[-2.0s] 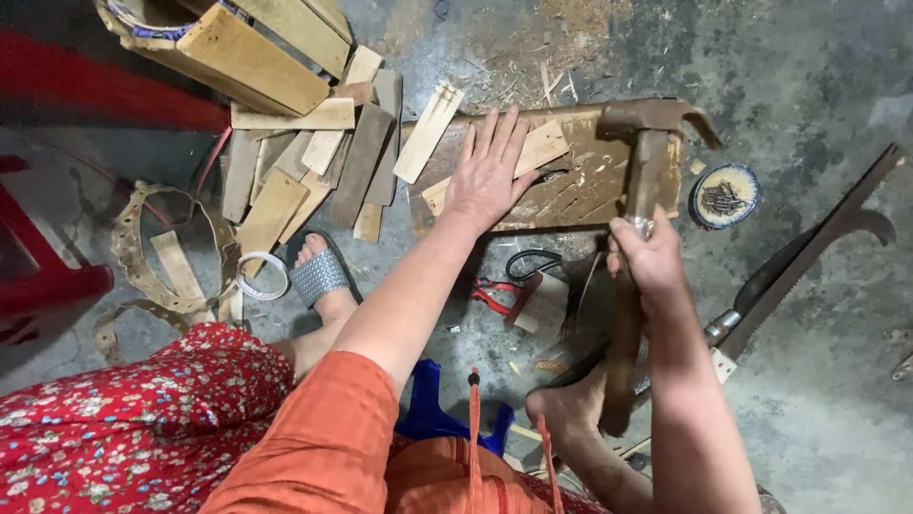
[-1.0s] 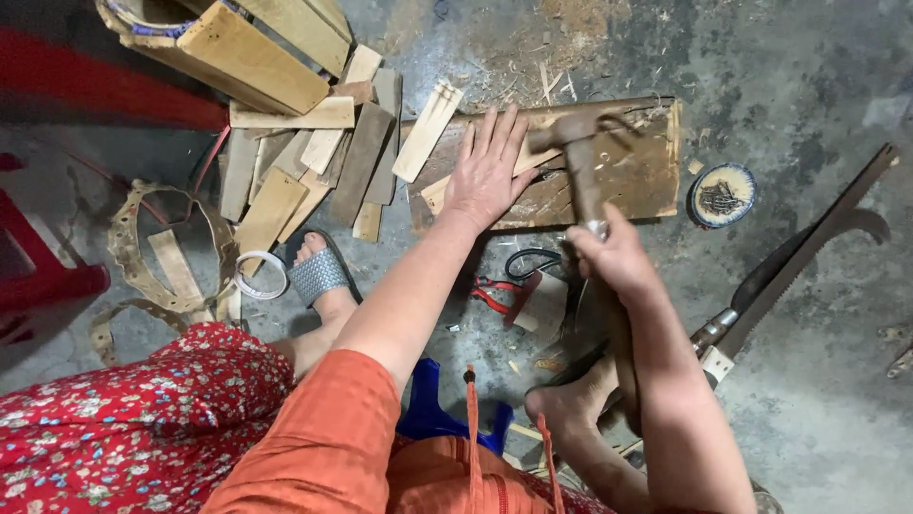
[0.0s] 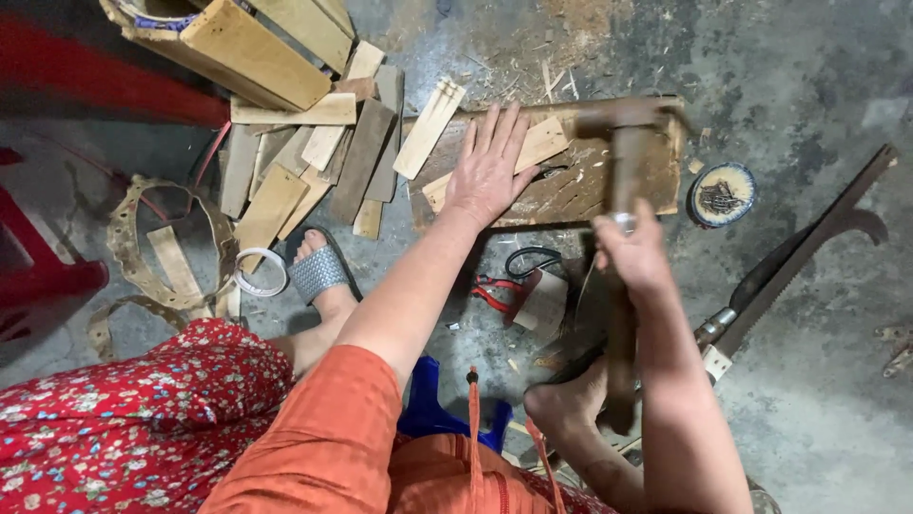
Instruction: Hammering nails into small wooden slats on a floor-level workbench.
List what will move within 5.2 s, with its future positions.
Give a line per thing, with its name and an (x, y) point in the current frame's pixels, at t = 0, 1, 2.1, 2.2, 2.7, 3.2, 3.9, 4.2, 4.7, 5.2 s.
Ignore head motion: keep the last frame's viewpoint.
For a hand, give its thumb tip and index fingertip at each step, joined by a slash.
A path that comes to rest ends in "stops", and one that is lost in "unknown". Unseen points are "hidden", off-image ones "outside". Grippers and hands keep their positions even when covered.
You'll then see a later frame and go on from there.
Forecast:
claw hammer with wooden handle: (622, 226) (613, 237) (611, 255) (610, 252) (611, 249) (608, 240) (616, 247) (612, 249) (620, 250) (619, 253)
pale wooden slat with nails: (495, 166) (500, 158) (515, 157) (517, 154) (617, 113) (658, 293) (620, 313) (585, 257) (529, 202) (481, 183)
left hand: (537, 172)/(526, 116) (542, 164)/(528, 108) (532, 172)/(533, 129) (536, 171)/(535, 128) (644, 100)/(652, 76) (690, 276)/(696, 261) (661, 284)/(662, 271) (582, 209)/(602, 221) (527, 165)/(527, 172) (452, 136)/(481, 133)
right hand: (600, 220)/(614, 210) (597, 231)/(613, 224) (595, 246)/(601, 248) (593, 243)/(603, 246) (597, 242)/(615, 240) (594, 233)/(610, 229) (597, 241)/(608, 232) (598, 235)/(621, 234) (608, 240)/(623, 240) (607, 246)/(624, 242)

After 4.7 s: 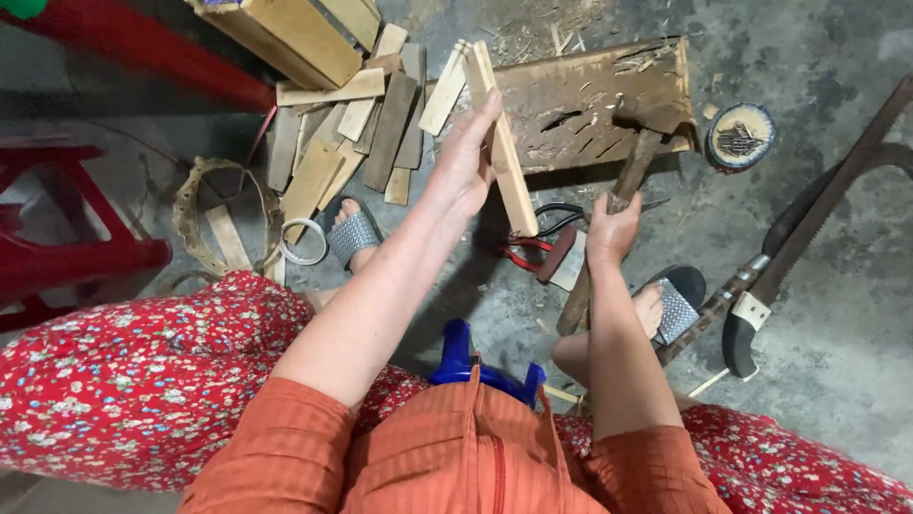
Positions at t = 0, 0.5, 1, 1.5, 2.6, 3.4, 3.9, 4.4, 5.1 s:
claw hammer with wooden handle: (616, 203) (608, 204) (588, 212) (527, 197) (612, 164) (663, 141) (798, 71) (633, 187) (631, 425)
pale wooden slat with nails: (501, 140) (459, 128) (467, 92) (437, 84) (468, 103) (416, 100) (347, 100) (383, 107) (348, 102)
red and black pliers: (525, 253) (525, 253) (525, 253) (525, 253) (525, 253) (525, 253) (525, 253) (525, 253) (497, 270)
left hand: (493, 101)/(498, 113) (424, 83)/(456, 84) (459, 65)/(470, 43) (418, 46)/(412, 5) (421, 50)/(441, 43) (369, 42)/(402, 55) (267, 52)/(306, 40) (327, 44)/(367, 41) (306, 42)/(325, 35)
right hand: (603, 194)/(620, 193) (602, 199)/(620, 195) (608, 195)/(620, 189) (598, 169)/(612, 176) (706, 222)/(715, 162) (743, 205)/(756, 145) (842, 122)/(868, 60) (645, 193)/(651, 154) (510, 289)/(510, 277)

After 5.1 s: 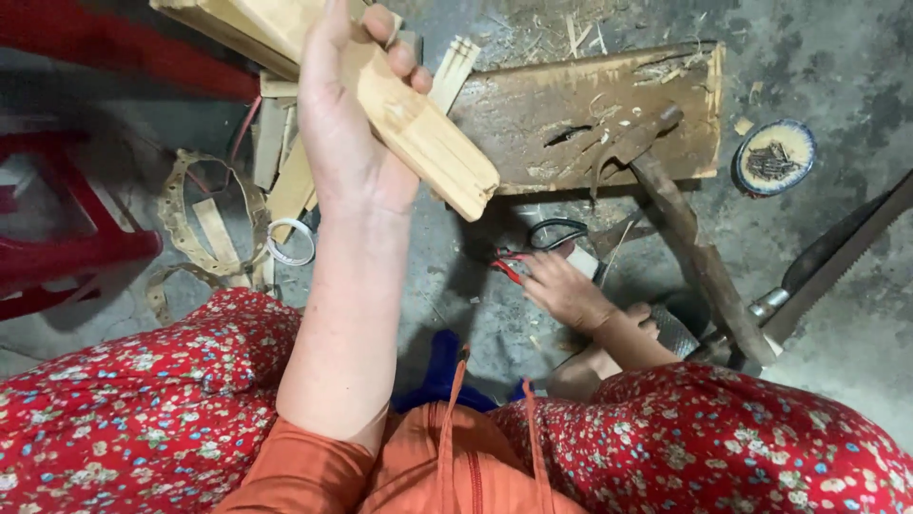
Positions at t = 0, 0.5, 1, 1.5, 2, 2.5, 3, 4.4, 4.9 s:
pale wooden slat with nails: (378, 93) (398, 101) (412, 105) hidden hidden hidden hidden hidden hidden
red and black pliers: (509, 266) (505, 263) (644, 257) outside (652, 362) (636, 364) (632, 378) outside outside
left hand: (333, 16)/(354, 6) (388, 37)/outside outside unknown
right hand: (524, 289)/(525, 277) (514, 285)/(505, 260) (660, 282)/(637, 257) outside (693, 356)/(644, 368) (681, 351)/(673, 382) (650, 377)/(653, 378) (894, 218)/(911, 229) outside

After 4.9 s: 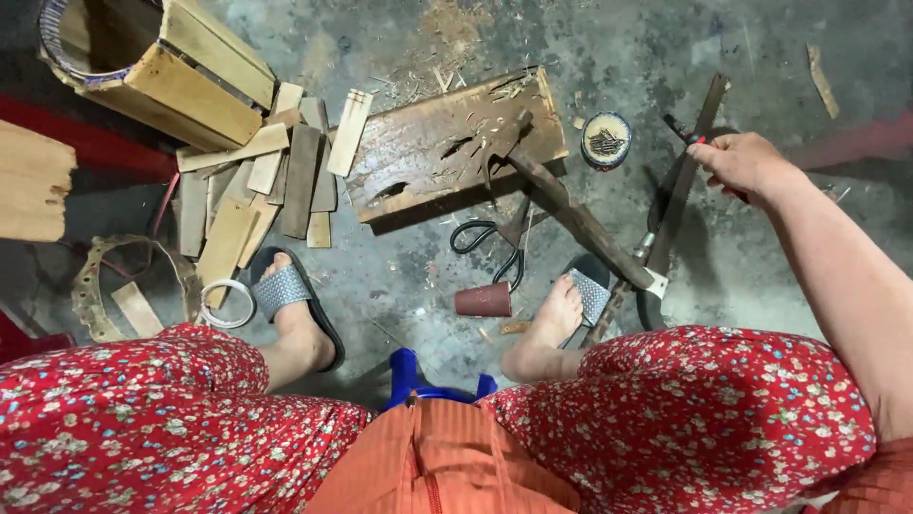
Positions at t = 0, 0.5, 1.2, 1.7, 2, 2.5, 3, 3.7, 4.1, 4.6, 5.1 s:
pale wooden slat with nails: hidden (106, 147) (368, 208) (415, 155) (404, 177) (411, 159) (388, 192) (407, 232) (409, 236) (409, 242) (419, 241)
red and black pliers: (699, 146) (713, 148) (592, 146) (574, 170) (575, 175) (578, 162) (607, 131) (572, 157) (565, 164) (565, 146) (557, 150)
right hand: (694, 152)/(708, 175) (710, 142)/(714, 172) (620, 178)/(586, 184) (595, 204)/(569, 215) (599, 210)/(565, 216) (590, 210)/(581, 211) (615, 184)/(605, 190) (593, 186)/(568, 203) (576, 212)/(581, 204) (578, 197)/(599, 182) (562, 190)/(588, 195)

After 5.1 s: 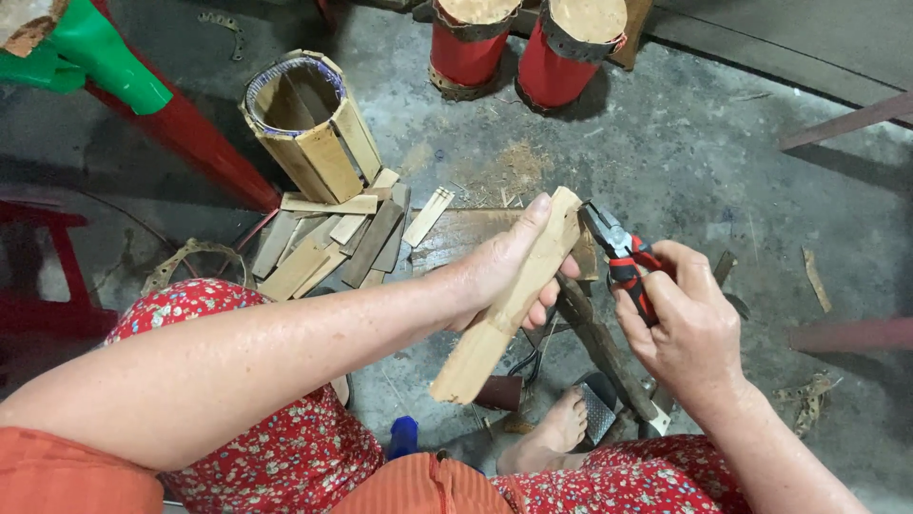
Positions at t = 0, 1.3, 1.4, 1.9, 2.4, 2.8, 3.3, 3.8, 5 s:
pale wooden slat with nails: (511, 294) (506, 242) (505, 243) (515, 231) (486, 227) (454, 210) (509, 245) (529, 232) (484, 259)
red and black pliers: (625, 257) (645, 251) (645, 250) (634, 257) (649, 253) (635, 268) (638, 253) (637, 252) (622, 272)
left hand: (540, 197)/(572, 273) (534, 250)/(518, 213) (530, 249)/(522, 212) (536, 243)/(547, 212) (535, 241)/(552, 225) (526, 235)/(515, 171) (528, 229)/(523, 190) (536, 257)/(558, 191) (494, 267)/(541, 216)
right hand: (624, 287)/(643, 295) (657, 283)/(646, 284) (654, 282)/(647, 282) (647, 285)/(628, 294) (662, 286)/(638, 286) (650, 299)/(636, 310) (640, 292)/(645, 293) (639, 293)/(661, 285) (630, 305)/(641, 301)

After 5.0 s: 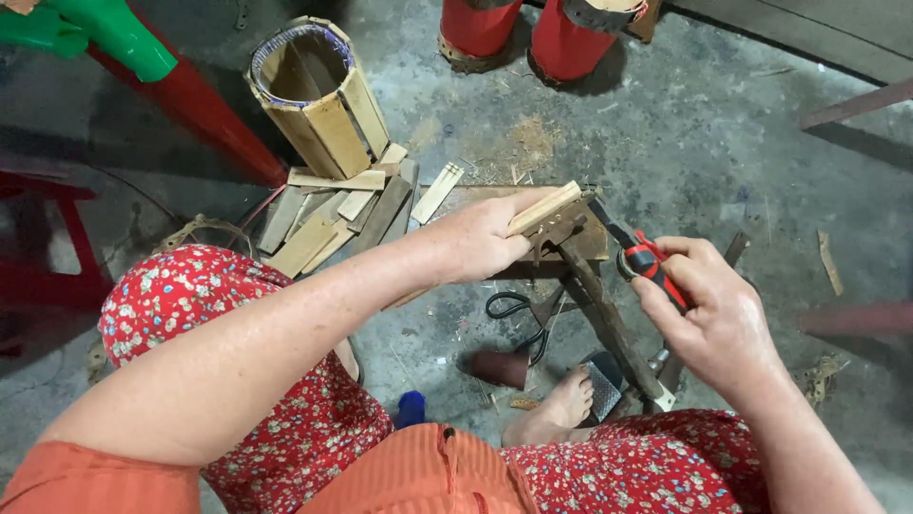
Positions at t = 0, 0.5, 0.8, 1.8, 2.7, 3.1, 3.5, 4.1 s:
pale wooden slat with nails: (499, 236) (498, 235) (497, 237) (505, 238) (495, 199) (465, 201) (443, 196) (451, 222)
red and black pliers: (639, 254) (629, 249) (627, 248) (622, 252) (645, 190) (604, 224) (678, 216) (719, 235)
left hand: (510, 243)/(560, 194) (505, 247)/(556, 196) (504, 247)/(550, 195) (501, 251)/(551, 203) (512, 208)/(530, 160) (499, 193)/(522, 147) (466, 211)/(484, 156) (477, 228)/(477, 184)
right hand: (646, 289)/(657, 285) (639, 287)/(662, 282) (638, 286)/(659, 281) (637, 288)/(649, 268) (653, 217)/(636, 220) (620, 247)/(622, 250) (681, 242)/(694, 245) (721, 265)/(744, 267)

